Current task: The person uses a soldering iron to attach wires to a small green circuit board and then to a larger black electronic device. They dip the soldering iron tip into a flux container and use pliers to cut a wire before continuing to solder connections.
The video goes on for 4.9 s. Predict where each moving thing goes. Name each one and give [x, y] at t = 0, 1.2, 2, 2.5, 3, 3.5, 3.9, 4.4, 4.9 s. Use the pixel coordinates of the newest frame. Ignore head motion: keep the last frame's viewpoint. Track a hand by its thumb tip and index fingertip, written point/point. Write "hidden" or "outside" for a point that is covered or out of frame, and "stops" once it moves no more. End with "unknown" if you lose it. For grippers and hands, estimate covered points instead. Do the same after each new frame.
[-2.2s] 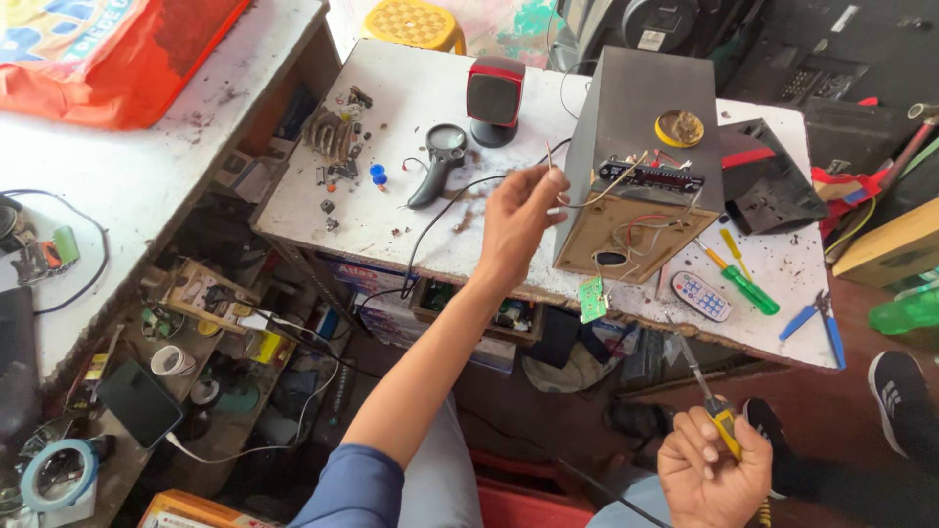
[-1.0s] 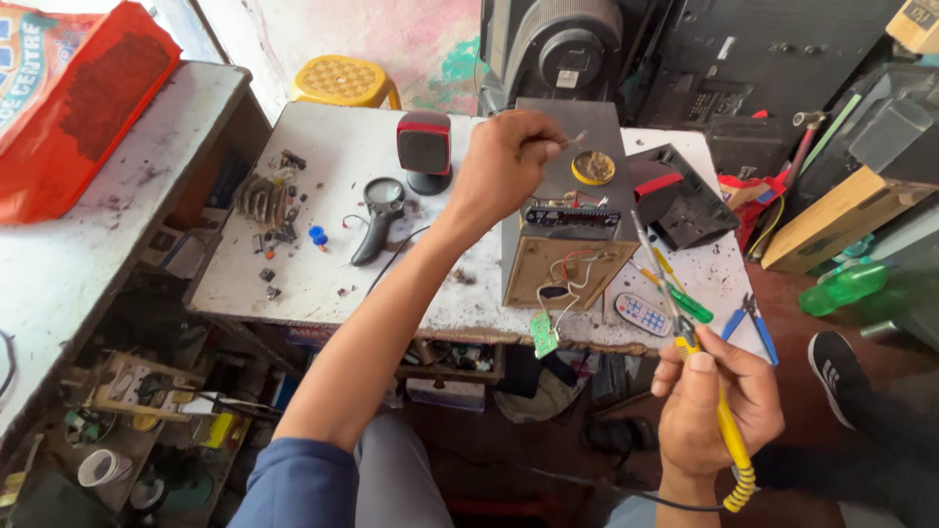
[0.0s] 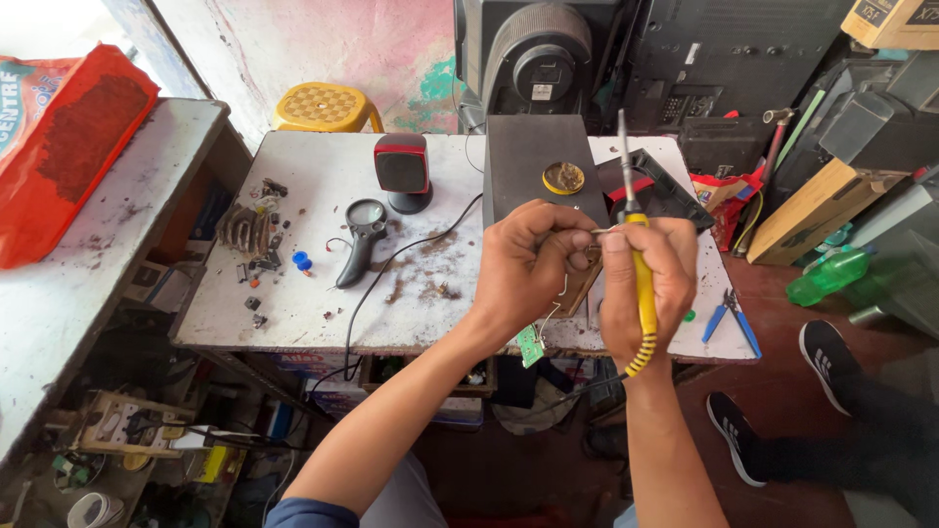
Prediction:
yellow soldering iron: [637, 223] [674, 223] [654, 239] [629, 227] [624, 228] [676, 249] [617, 325] [589, 334] [585, 334]
beige wire: [599, 232] [562, 218] [546, 214] [543, 216] [545, 216] [542, 212] [559, 241] stops
left hand: [575, 232]/[586, 232] [555, 180]/[552, 177] [544, 178]/[545, 174] [542, 179]/[542, 177] [539, 179]/[542, 180] [531, 157]/[532, 150] [507, 226]/[509, 222] [513, 240]/[513, 233] [513, 242]/[515, 235]
right hand: [611, 238]/[609, 236] [640, 235]/[637, 232] [661, 227]/[660, 233] [634, 213]/[631, 221] [631, 213]/[627, 221] [694, 249]/[694, 239] [623, 334]/[631, 318] [596, 341]/[601, 324] [593, 341]/[597, 324]

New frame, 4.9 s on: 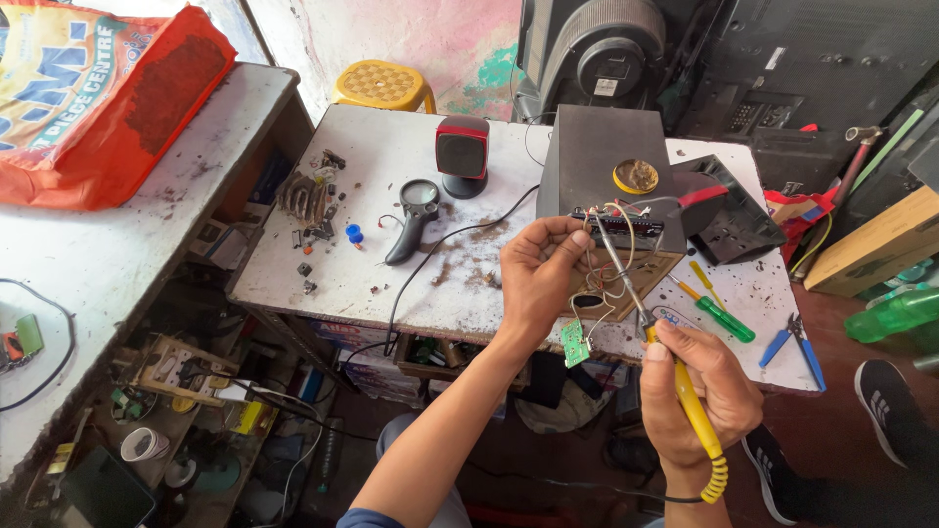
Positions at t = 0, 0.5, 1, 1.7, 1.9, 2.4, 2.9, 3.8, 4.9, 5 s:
yellow soldering iron: [653, 334] [650, 331] [683, 336] [675, 326] [674, 326] [704, 350] [675, 347] [676, 349] [691, 349] [703, 349]
right hand: [661, 342]/[668, 325] [658, 341]/[666, 324] [710, 342]/[701, 333] [703, 323]/[682, 335] [702, 323]/[682, 338] [717, 360]/[719, 350] [682, 363]/[690, 343] [684, 362]/[692, 341] [699, 358]/[708, 340] [711, 358]/[718, 342]

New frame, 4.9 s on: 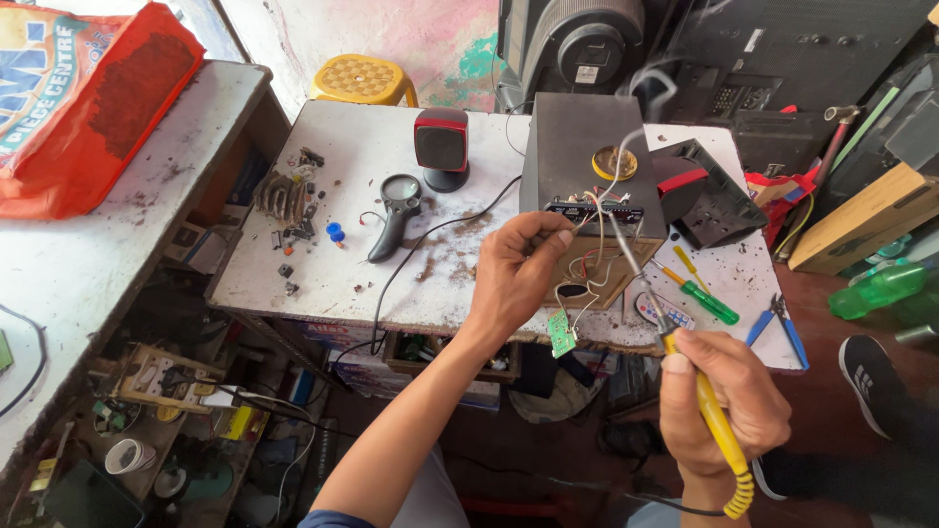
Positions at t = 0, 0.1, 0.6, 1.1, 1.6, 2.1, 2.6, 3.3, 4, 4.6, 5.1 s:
yellow soldering iron: [672, 342] [684, 342] [655, 335] [653, 334] [649, 334] [656, 332] [649, 335] [651, 337] [660, 339] [652, 337] [622, 352]
left hand: [567, 236]/[569, 231] [564, 233]/[565, 227] [558, 222]/[557, 219] [559, 222]/[560, 219] [562, 224]/[562, 220] [561, 221]/[561, 219] [561, 225]/[562, 219] [562, 224]/[564, 217] [558, 219]/[561, 219] [555, 218]/[558, 218] [520, 237]/[502, 210]
right hand: [680, 351]/[689, 333] [692, 350]/[699, 334] [659, 344]/[668, 327] [660, 342]/[669, 322] [654, 342]/[663, 325] [661, 344]/[672, 323] [651, 342]/[658, 325] [655, 345]/[662, 328] [665, 347]/[673, 328] [660, 345]/[669, 328] [620, 362]/[643, 350]

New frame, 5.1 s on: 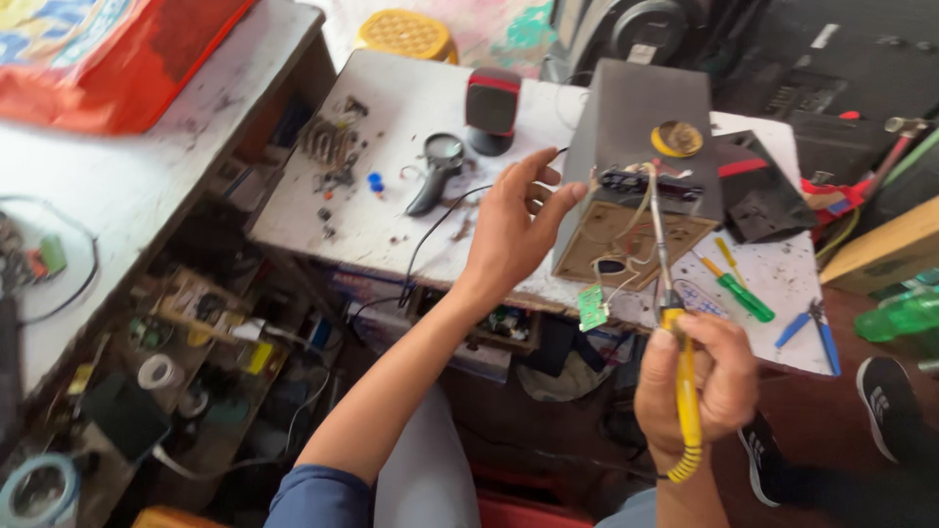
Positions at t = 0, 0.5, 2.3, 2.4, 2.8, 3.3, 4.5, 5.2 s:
yellow soldering iron: [673, 315] [406, 309] [278, 181] [263, 201] [297, 201] stops
beige wire: [634, 217] [634, 217] [634, 217] [634, 217] [626, 230] [628, 218] [621, 227] [604, 224]
blue-handled cutting pliers: [811, 327] hidden hidden [844, 348] [795, 340] [728, 327] [718, 339] [774, 341]
left hand: [573, 197]/[556, 168] [422, 338]/[423, 319] [281, 197]/[269, 179] [319, 186]/[309, 171] [585, 206]/[580, 196] [675, 280]/[682, 265] [682, 302]/[688, 296] [675, 301]/[677, 291]
right hand: [663, 329]/[690, 319] [394, 341]/[405, 305] unknown

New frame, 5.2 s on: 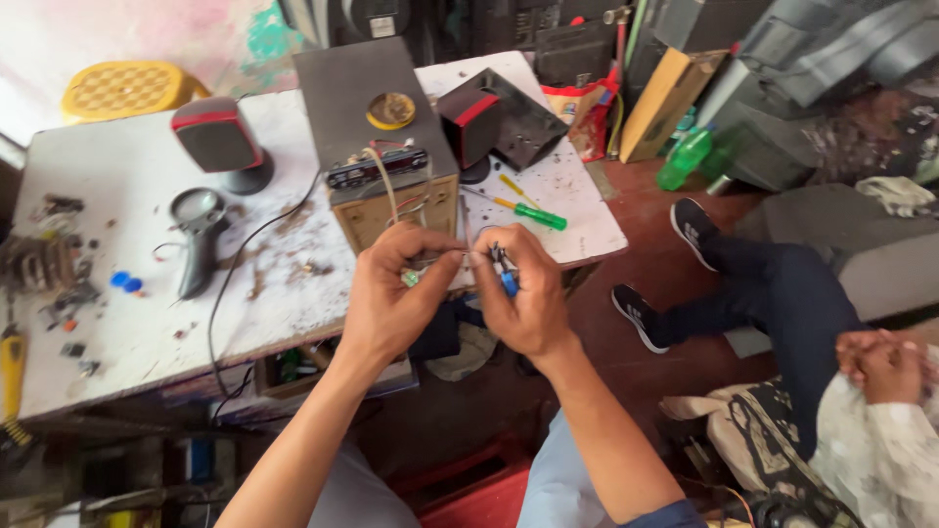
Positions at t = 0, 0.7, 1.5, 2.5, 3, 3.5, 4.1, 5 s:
beige wire: [393, 202] [391, 198] [406, 200] [399, 193] [376, 208] [386, 205] [375, 190] [366, 141]
blue-handled cutting pliers: [505, 274] [516, 262] [485, 276] [504, 257] [599, 227] [528, 268] stops
round yellow flux tin: [390, 110] [390, 110] [390, 110] [390, 110] [390, 110] [390, 110] [377, 101] [367, 147]
left hand: [454, 259]/[453, 248] [454, 253]/[448, 249] [465, 244]/[464, 242] [458, 248]/[454, 240] [328, 224]/[323, 213] [327, 220]/[333, 211] [299, 178]/[297, 163] [351, 142]/[360, 130]
right hand: [476, 252]/[480, 245] [483, 247]/[483, 243] [465, 266]/[462, 253] [488, 249]/[487, 255] [590, 232]/[607, 221] [574, 80]/[614, 36] [385, 113]/[399, 73] [369, 177]/[375, 117]

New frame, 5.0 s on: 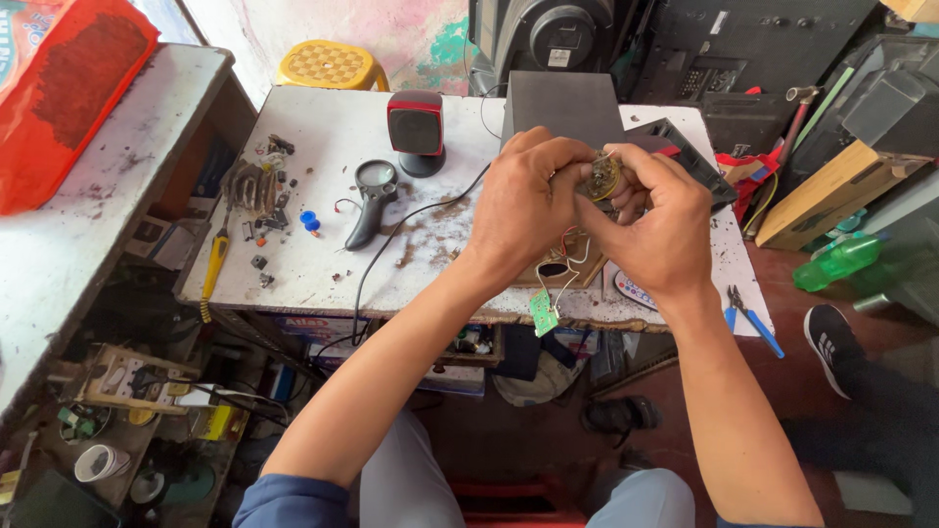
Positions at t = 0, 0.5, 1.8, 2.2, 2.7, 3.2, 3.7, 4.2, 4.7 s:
beige wire: [575, 167] [578, 173] hidden hidden hidden hidden [549, 225] stops
round yellow flux tin: [603, 176] [599, 182] hidden [578, 201] [593, 202] [601, 193] [772, 266] [724, 258] [690, 247]
left hand: [576, 166]/[588, 158] [576, 174]/[586, 165] [557, 206]/[563, 143] [547, 212]/[557, 184] [564, 200]/[575, 174] [558, 195]/[571, 169] [467, 198]/[462, 174] [449, 384]/[451, 380] [477, 489]/[478, 475]
right hand: [576, 199]/[604, 150] [577, 202]/[601, 156] [495, 206]/[521, 167] [562, 223]/[601, 172] [570, 224]/[608, 172] [579, 215]/[620, 165] [737, 247]/[757, 253] [702, 251]/[727, 258] [665, 311]/[671, 313]

